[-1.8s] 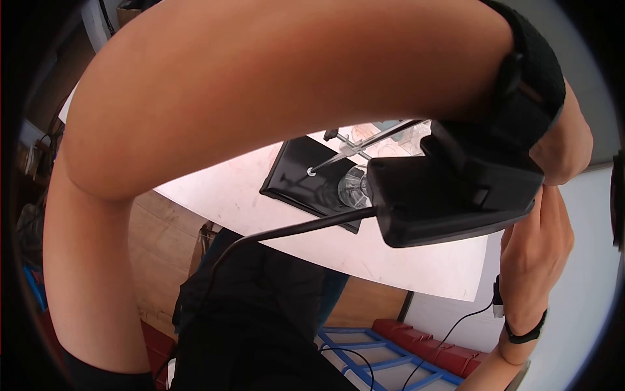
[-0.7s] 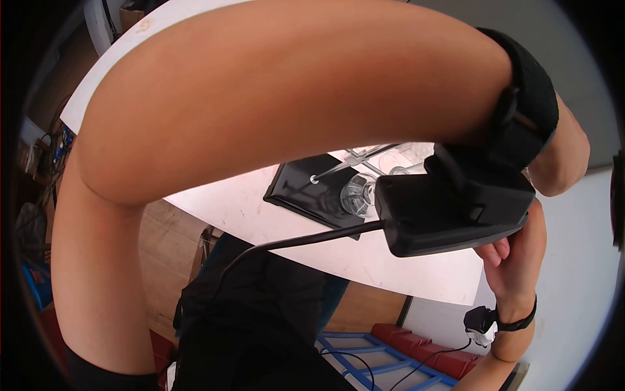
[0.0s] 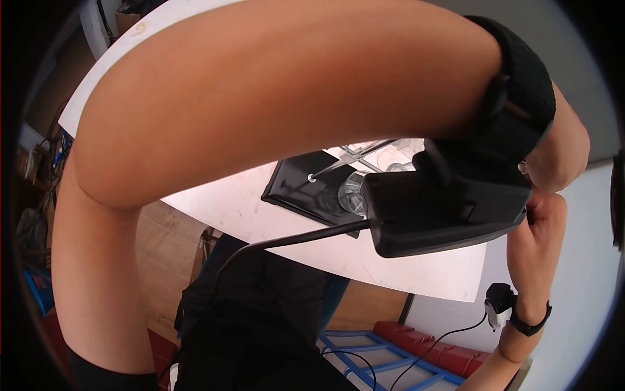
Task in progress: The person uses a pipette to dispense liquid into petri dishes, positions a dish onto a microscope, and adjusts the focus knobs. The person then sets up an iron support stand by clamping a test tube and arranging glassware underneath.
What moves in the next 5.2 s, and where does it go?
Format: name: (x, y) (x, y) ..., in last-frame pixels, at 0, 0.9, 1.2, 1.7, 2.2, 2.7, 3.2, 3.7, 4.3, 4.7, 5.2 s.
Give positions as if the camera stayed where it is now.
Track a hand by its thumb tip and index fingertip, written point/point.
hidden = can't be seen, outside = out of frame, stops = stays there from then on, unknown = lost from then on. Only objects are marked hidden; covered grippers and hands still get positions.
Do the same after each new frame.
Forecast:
glass test tube: hidden hidden hidden hidden (564, 171) (583, 156) (594, 151) hidden hidden hidden hidden
left hand: (522, 189)/(534, 163) (523, 178)/(536, 154) (517, 169)/(532, 148) (521, 180)/(536, 157) (563, 209)/(561, 163) (595, 193)/(565, 124) (604, 210)/(593, 176) (599, 244)/(586, 181) (601, 271)/(596, 214) unknown
right hand: (508, 182)/(514, 222) (515, 184)/(524, 182) (527, 214)/(526, 173) (522, 201)/(530, 190) (549, 183)/(543, 175) (572, 164)/(559, 149) (580, 157)/(575, 144) (496, 137)/(491, 137) (486, 156)/(485, 151) (490, 163)/(491, 154) (486, 163)/(489, 150)

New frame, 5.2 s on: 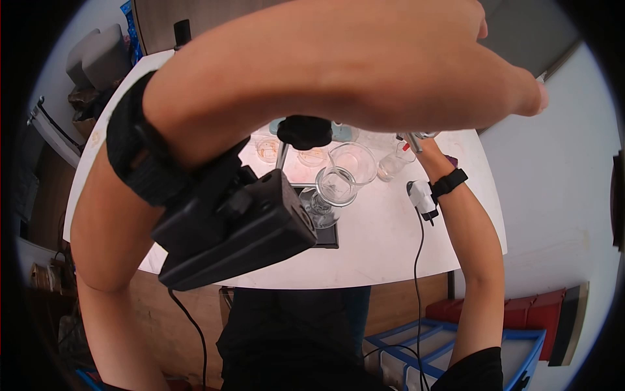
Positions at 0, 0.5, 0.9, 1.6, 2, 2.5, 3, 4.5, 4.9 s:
clear glass beaker: (346, 171) (346, 171) (346, 171) (346, 171) (352, 147) (354, 143) (362, 138) (404, 180) (407, 173)
left hand: (573, 151)/(511, 67) (558, 159)/(502, 74) (540, 139)/(483, 62) outside outside outside outside (370, 34)/(360, 29) (365, 23)/(359, 19)
right hand: (394, 115)/(390, 101) (397, 119)/(396, 110) (398, 115)/(397, 105) (352, 122)/(344, 86) (338, 128)/(335, 82) (337, 127)/(336, 88) (338, 123)/(338, 83) (372, 171)/(375, 142) (375, 171)/(377, 142)

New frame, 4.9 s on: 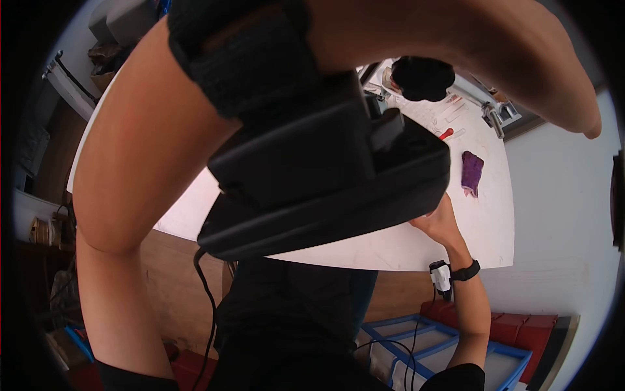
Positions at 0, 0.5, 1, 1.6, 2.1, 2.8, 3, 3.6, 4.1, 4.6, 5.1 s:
iron support stand with ring and clamp: (340, 124) (340, 124) (340, 124) (340, 124) (340, 124) (340, 124) (340, 124) (340, 124) (340, 124) (336, 178) (320, 168)
clear glass beaker: (433, 205) (442, 201) hidden hidden (418, 220) stops
glass alcohol lamp: hidden hidden hidden (377, 236) (453, 230) (434, 223) (433, 224) (438, 226) stops
left hand: (501, 123)/(481, 82) (480, 108)/(471, 71) (482, 141)/(483, 99) (427, 118)/(448, 83) (374, 170)/(421, 122) (395, 173)/(475, 125) (390, 181)/(476, 136) (254, 112)/(269, 80) (332, 208)/(327, 173) (317, 154)/(332, 199) (313, 152)/(311, 187)
right hand: (407, 220)/(418, 189) (403, 216)/(434, 147) (350, 221)/(368, 167) (357, 241)/(364, 193) (437, 244)/(463, 207) (422, 237)/(439, 206) (420, 237)/(438, 207) (423, 236)/(442, 209) stops

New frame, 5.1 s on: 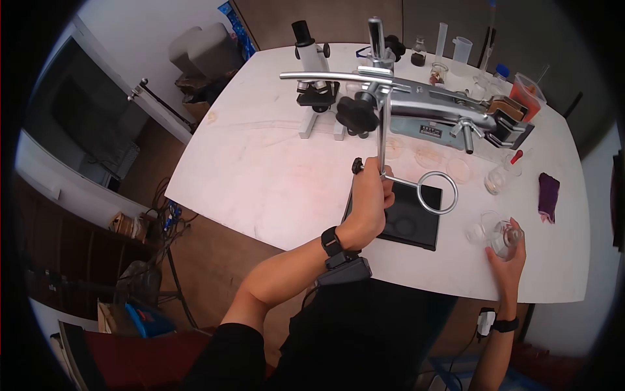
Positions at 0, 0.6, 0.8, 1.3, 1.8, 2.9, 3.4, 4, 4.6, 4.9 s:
iron support stand with ring and clamp: (381, 168) (234, 130) (207, 117) (218, 84) (231, 80) (234, 88) stops
left hand: (375, 156)/(373, 183) (230, 118)/(236, 138) (206, 106)/(210, 122) (218, 77)/(222, 87) (232, 74)/(235, 83) (231, 80)/(237, 95) (259, 118)/(262, 111) (477, 253)/(484, 190) (478, 248)/(487, 199) (476, 244)/(483, 192)

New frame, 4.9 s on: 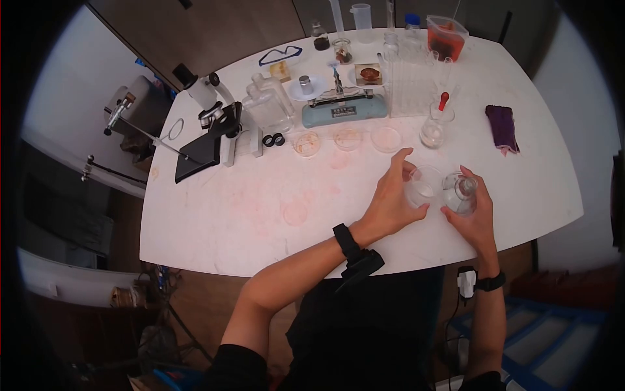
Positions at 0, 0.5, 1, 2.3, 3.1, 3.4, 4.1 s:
clear glass beaker: (423, 186) (240, 165) (177, 186) stops
glass alcohol lamp: (459, 193) (460, 193) (461, 193) (460, 192) (193, 176) (188, 177) (187, 181)
left hand: (426, 206)/(412, 150) (257, 178)/(223, 144) (187, 187)/(162, 179) (183, 189)/(160, 182) (172, 195)/(158, 186) stops
right hand: (447, 210)/(462, 169) (449, 209)/(460, 169) (448, 208)/(461, 168) (446, 204)/(466, 167) (197, 197)/(183, 158) (191, 193)/(182, 162) (191, 195)/(181, 167)

